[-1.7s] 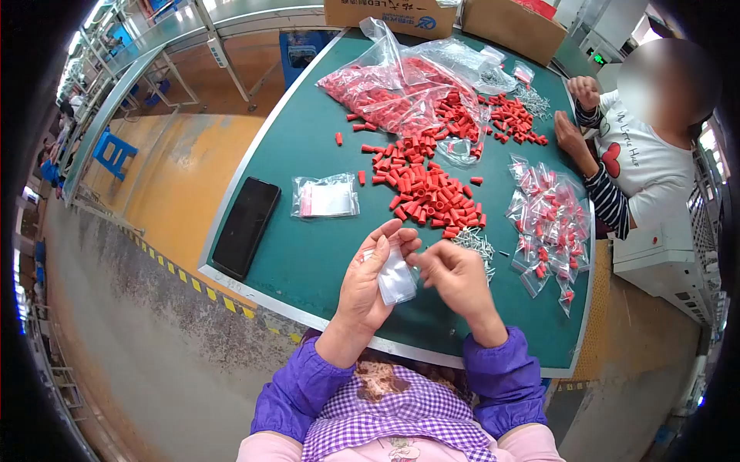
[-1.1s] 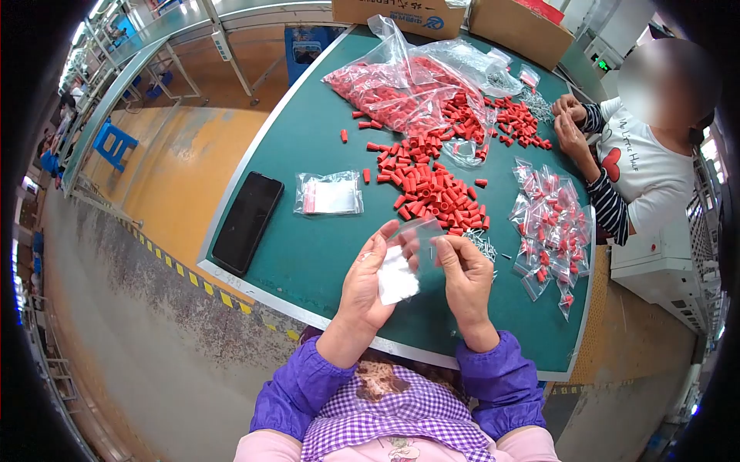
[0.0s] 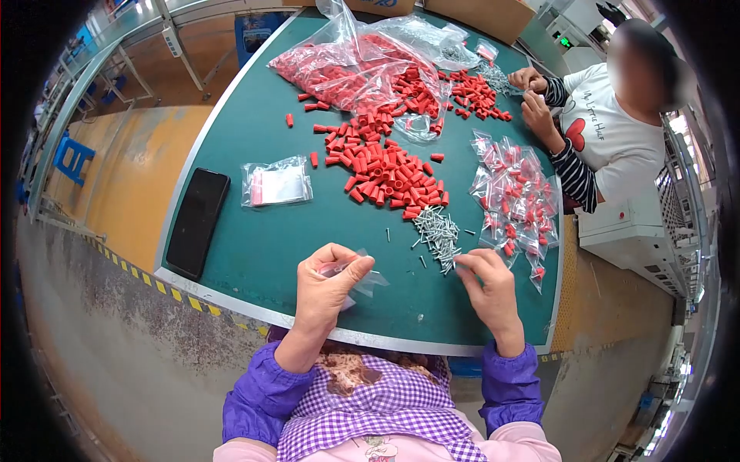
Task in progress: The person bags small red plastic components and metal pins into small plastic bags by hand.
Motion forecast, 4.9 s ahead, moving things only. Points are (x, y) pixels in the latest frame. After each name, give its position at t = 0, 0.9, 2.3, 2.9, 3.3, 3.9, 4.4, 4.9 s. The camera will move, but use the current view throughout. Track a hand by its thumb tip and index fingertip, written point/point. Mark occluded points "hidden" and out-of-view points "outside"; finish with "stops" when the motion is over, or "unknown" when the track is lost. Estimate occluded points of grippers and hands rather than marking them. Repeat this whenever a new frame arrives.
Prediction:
stack of small clear zip bags: (336, 281) (365, 276) (350, 264) hidden hidden hidden (333, 263) (334, 265)
small clear zip bag: (367, 275) (381, 273) (361, 259) (362, 234) (358, 235) (369, 250) (387, 246) (379, 240)
left hand: (368, 260)/(361, 265) (400, 276)/(384, 270) (378, 259)/(362, 255) (373, 233)/(357, 227) (376, 235)/(360, 228) (365, 236)/(373, 223) (364, 238)/(363, 233) (369, 244)/(366, 241)
right hand: (465, 268)/(465, 258) (446, 252)/(449, 246) (378, 210)/(374, 196) (378, 212)/(378, 206) (364, 225)/(367, 213) (399, 211)/(398, 208) (390, 229)/(388, 227) (390, 230)/(391, 228)

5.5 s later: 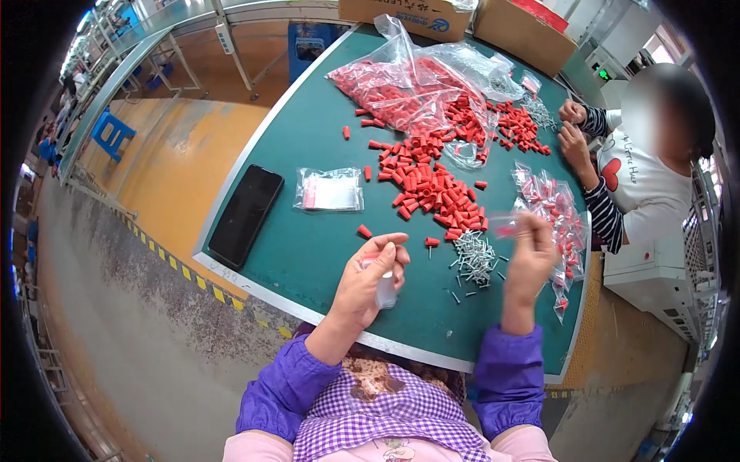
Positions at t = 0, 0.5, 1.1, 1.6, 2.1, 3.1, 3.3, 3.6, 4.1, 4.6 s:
stack of small clear zip bags: (383, 283) (390, 277) (385, 287) (374, 284) (381, 285) (400, 287) (394, 283) (381, 278) (325, 267) (327, 267)
small clear zip bag: hidden (396, 275) (414, 259) (407, 281) (412, 289) (419, 282) (413, 276) (399, 270) (357, 263) (352, 256)
left hand: (397, 250)/(405, 240) (389, 241)/(397, 225) (373, 243)/(399, 232) (404, 259)/(405, 260) (417, 270)/(414, 271) (426, 283)/(418, 272) (420, 281)/(413, 269) (408, 275)/(399, 262) (353, 255)/(345, 247) (350, 245)/(345, 238)
right hand: (519, 216)/(518, 214) (402, 275)/(407, 276) (430, 257)/(426, 258) (494, 271)/(495, 267) (475, 283)/(475, 276) (429, 286)/(431, 274) (446, 244)/(445, 235) (431, 244)/(428, 238) (358, 236)/(356, 230) (382, 233)/(381, 222)

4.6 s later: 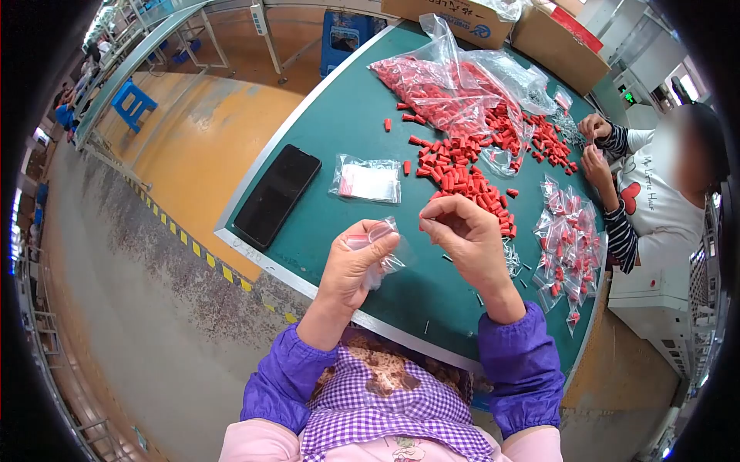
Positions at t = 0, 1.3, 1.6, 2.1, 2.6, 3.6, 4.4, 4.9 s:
stack of small clear zip bags: (365, 256) (414, 262) (409, 259) (403, 255) (397, 251) (384, 251) (402, 258) (412, 264)
small clear zip bag: (392, 247) (440, 251) (422, 245) (426, 250) (415, 243) (402, 240) (418, 250) (426, 259)
red plastic cap: hidden (434, 251) (418, 245) (424, 251) (410, 244) hidden hidden hidden
left hand: (392, 236)/(386, 229) (447, 254)/(437, 242) (428, 252)/(420, 239) (432, 255)/(425, 243) (425, 244)/(415, 240) (408, 242)/(397, 237) (428, 253)/(418, 242) (433, 256)/(433, 243)
right hand: (425, 227)/(426, 216) (454, 238)/(421, 237) (471, 244)/(469, 219) (449, 252)/(448, 228) (438, 270)/(441, 247) (445, 260)/(450, 254) (435, 244)/(437, 232) (437, 253)/(442, 233)

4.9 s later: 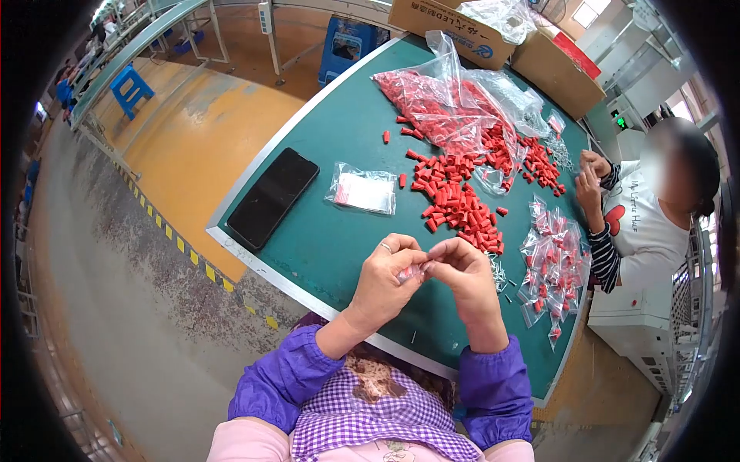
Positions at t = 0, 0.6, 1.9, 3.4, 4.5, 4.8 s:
stack of small clear zip bags: (405, 275) (400, 284) (419, 284) (398, 281) (403, 287) (409, 288)
small clear zip bag: (419, 270) (435, 274) hidden hidden hidden hidden
small clear zip bag: hidden hidden hidden (427, 272) (426, 292) (427, 288)
left hand: (425, 268)/(427, 255) (433, 267)/(439, 261) (419, 246)/(432, 234) (417, 251)/(421, 246) (437, 284)/(432, 281) (445, 291)/(434, 287)
right hand: (429, 265)/(435, 247) (449, 265)/(447, 261) (496, 263)/(491, 265) (424, 344)/(422, 332) (500, 299)/(502, 292) (498, 300)/(500, 287)

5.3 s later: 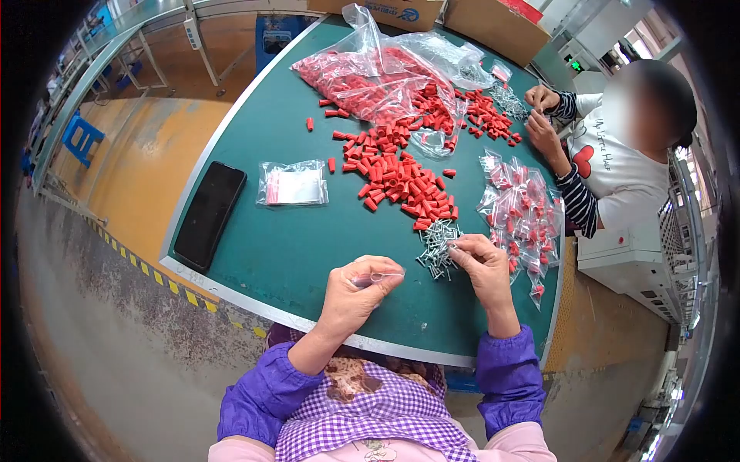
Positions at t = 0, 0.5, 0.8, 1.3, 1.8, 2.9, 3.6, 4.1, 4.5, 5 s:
stack of small clear zip bags: (362, 282) (369, 277) (374, 275) (367, 275) (340, 263) (352, 248) (348, 252) (354, 257) (368, 264) (372, 267)
small clear zip bag: (385, 278) (390, 274) (392, 271) (383, 271) (357, 256) (366, 238) (395, 249) (404, 255) (412, 265) hidden
left hand: (400, 279)/(399, 271) (407, 276)/(398, 265) (405, 274)/(396, 262) (397, 273)/(385, 262) (374, 258)/(363, 249) (375, 240)/(369, 225) (386, 247)/(385, 233) (391, 252)/(389, 250) (397, 258)/(399, 250) (368, 229)/(381, 212)
right hand: (452, 251)/(451, 244) (460, 237)/(453, 229) (432, 256)/(432, 242) (404, 232)/(399, 218) (372, 216)/(374, 200) (377, 238)/(378, 222) (410, 241)/(408, 236) (414, 242)/(413, 241) (416, 254)/(419, 256) (407, 252)/(407, 253)

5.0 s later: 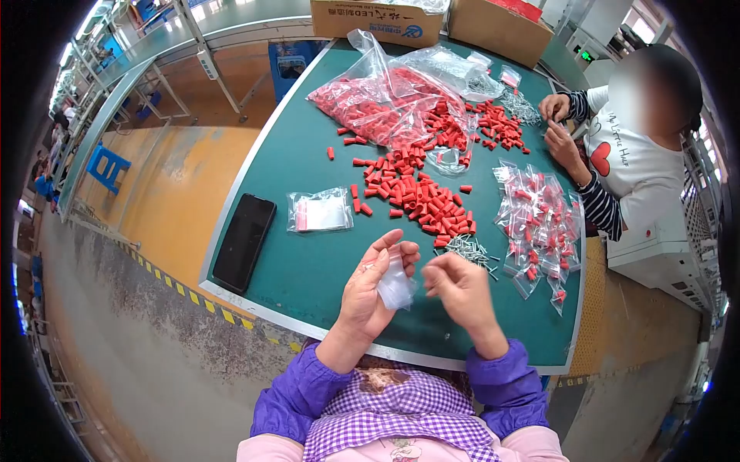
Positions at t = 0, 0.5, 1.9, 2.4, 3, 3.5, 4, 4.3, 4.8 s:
stack of small clear zip bags: (393, 285) (393, 290) (376, 297) (386, 299) (399, 296) (392, 298) (393, 296) (379, 294) (355, 279)
small clear zip bag: hidden (402, 267) (405, 302) (408, 309) (416, 292) (409, 296) (403, 292) (391, 289) (365, 272)
red plastic cap: (388, 248) (388, 248) (388, 248) (388, 248) (388, 248) (388, 248) (388, 248) (385, 249) (372, 207)
left hand: (387, 251)/(399, 235) (380, 250)/(396, 234) (408, 285)/(406, 288) (419, 296)/(418, 292) (429, 296)/(417, 293) (421, 295)/(414, 293) (423, 294)/(400, 289) (408, 291)/(388, 291) (384, 272)/(369, 277)
right hand: (424, 270)/(426, 271) (415, 260)/(413, 261) (478, 279)/(480, 274) (468, 274)/(471, 274) (445, 285)/(447, 277) (431, 284)/(433, 278) (414, 293)/(415, 283) (388, 252)/(383, 239) (367, 209)/(366, 198)

